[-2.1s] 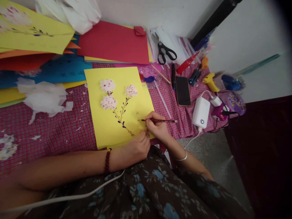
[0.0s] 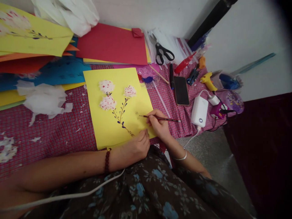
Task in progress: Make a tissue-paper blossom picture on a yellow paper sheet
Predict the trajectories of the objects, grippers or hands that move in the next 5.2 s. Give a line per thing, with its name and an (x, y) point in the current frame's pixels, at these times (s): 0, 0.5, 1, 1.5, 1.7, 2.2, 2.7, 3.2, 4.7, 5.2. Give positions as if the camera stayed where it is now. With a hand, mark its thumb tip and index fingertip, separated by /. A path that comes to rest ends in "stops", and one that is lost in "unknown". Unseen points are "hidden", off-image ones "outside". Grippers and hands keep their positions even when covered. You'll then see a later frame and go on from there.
yellow sheet with three tissue blossoms: (117, 108) (117, 108) (116, 108) (116, 108) (117, 108) (117, 109) (117, 108) (120, 109) (77, 90) (90, 95)
red and black pencil: (160, 119) (160, 127) (158, 127) (159, 127) (159, 127) (159, 126) (161, 127) (166, 123) (164, 109) (141, 96)
left hand: (148, 146)/(149, 136) (148, 146)/(149, 136) (147, 145)/(150, 135) (147, 145)/(150, 135) (147, 145)/(150, 135) (147, 145)/(150, 135) (147, 146)/(149, 137) (147, 144)/(149, 136) (29, 94)/(41, 92) (55, 109)/(65, 103)
right hand: (150, 116)/(147, 118) (149, 126)/(146, 127) (148, 125)/(146, 127) (148, 126)/(146, 128) (148, 126)/(146, 128) (149, 125)/(147, 128) (150, 125)/(149, 128) (157, 116)/(155, 111) (151, 105)/(148, 101) (125, 91)/(122, 94)

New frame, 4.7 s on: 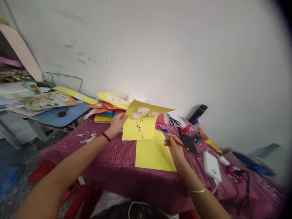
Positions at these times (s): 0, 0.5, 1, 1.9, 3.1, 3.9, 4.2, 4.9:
yellow sheet with three tissue blossoms: (142, 120) (140, 126) (142, 136) (148, 123) (146, 118) (149, 118) (149, 116) (147, 111)
red and black pencil: (178, 142) (164, 132) (166, 135) (175, 132) (165, 133) stops
left hand: (132, 117)/(130, 118) (127, 126)/(128, 126) (130, 128)/(126, 134) (131, 120)/(126, 125) (136, 127)/(136, 125) (135, 122)/(134, 123) (133, 122)/(133, 126) (132, 120)/(132, 125)
right hand: (170, 137)/(168, 137) (156, 128)/(153, 130) (156, 130)/(153, 132) (167, 125)/(165, 126) (160, 130)/(159, 131) (162, 131)/(163, 134) (162, 130)/(162, 133) (161, 129)/(161, 132)

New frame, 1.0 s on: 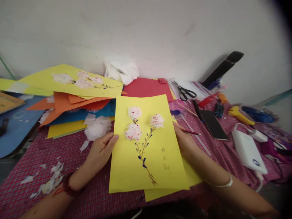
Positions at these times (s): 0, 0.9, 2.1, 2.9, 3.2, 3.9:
yellow sheet with three tissue blossoms: (146, 141) (153, 121) (145, 105) (150, 105) (150, 104) (146, 94)
red and black pencil: (188, 131) (206, 126) (181, 122) (185, 124) (186, 124) (184, 121)
left hand: (120, 136)/(118, 144) (116, 125)/(109, 138) (131, 124)/(131, 119) (127, 119)/(126, 119) (123, 120)/(126, 126) (119, 119)/(123, 126)
right hand: (167, 124)/(161, 125) (190, 115)/(184, 118) (172, 118)/(169, 120) (174, 119)/(178, 125) (175, 118)/(176, 124) (173, 117)/(173, 121)

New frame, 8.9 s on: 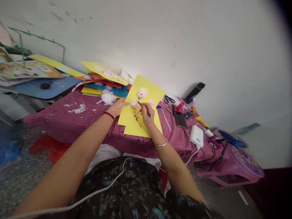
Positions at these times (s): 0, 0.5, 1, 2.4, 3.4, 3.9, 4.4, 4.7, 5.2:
red and black pencil: (143, 108) (144, 108) (144, 108) (140, 110) (142, 109) (146, 108) (148, 108) (146, 108) (150, 108)
right hand: (143, 106)/(140, 105) (142, 107)/(142, 107) (142, 107)/(141, 107) (139, 110)/(137, 110) (140, 108)/(138, 109) (144, 106)/(142, 107) (147, 104)/(145, 106) (145, 105)/(143, 108) (149, 104)/(148, 108)

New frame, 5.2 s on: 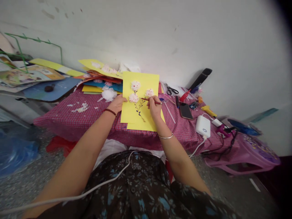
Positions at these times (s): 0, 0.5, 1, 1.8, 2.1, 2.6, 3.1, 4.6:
right hand: (150, 97)/(149, 101) (145, 98)/(144, 102) (144, 98)/(143, 102) (149, 95)/(146, 100) (145, 97)/(142, 101) (147, 96)/(144, 100) stops

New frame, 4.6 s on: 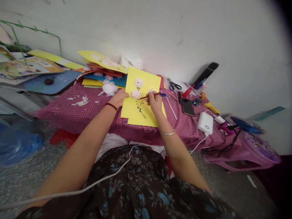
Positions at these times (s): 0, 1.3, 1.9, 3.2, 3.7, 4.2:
red and black pencil: (149, 96) (157, 94) (161, 93) (160, 94) (156, 95) (163, 94)
left hand: (131, 97)/(135, 89) (133, 91)/(134, 88) (131, 96)/(134, 89) (133, 88)/(133, 87) (132, 96)/(134, 89) (132, 93)/(133, 90)
right hand: (149, 90)/(147, 96) (156, 92)/(156, 94) (160, 91)/(160, 93) (161, 92)/(159, 94) (155, 94)/(154, 94) (167, 90)/(163, 93)

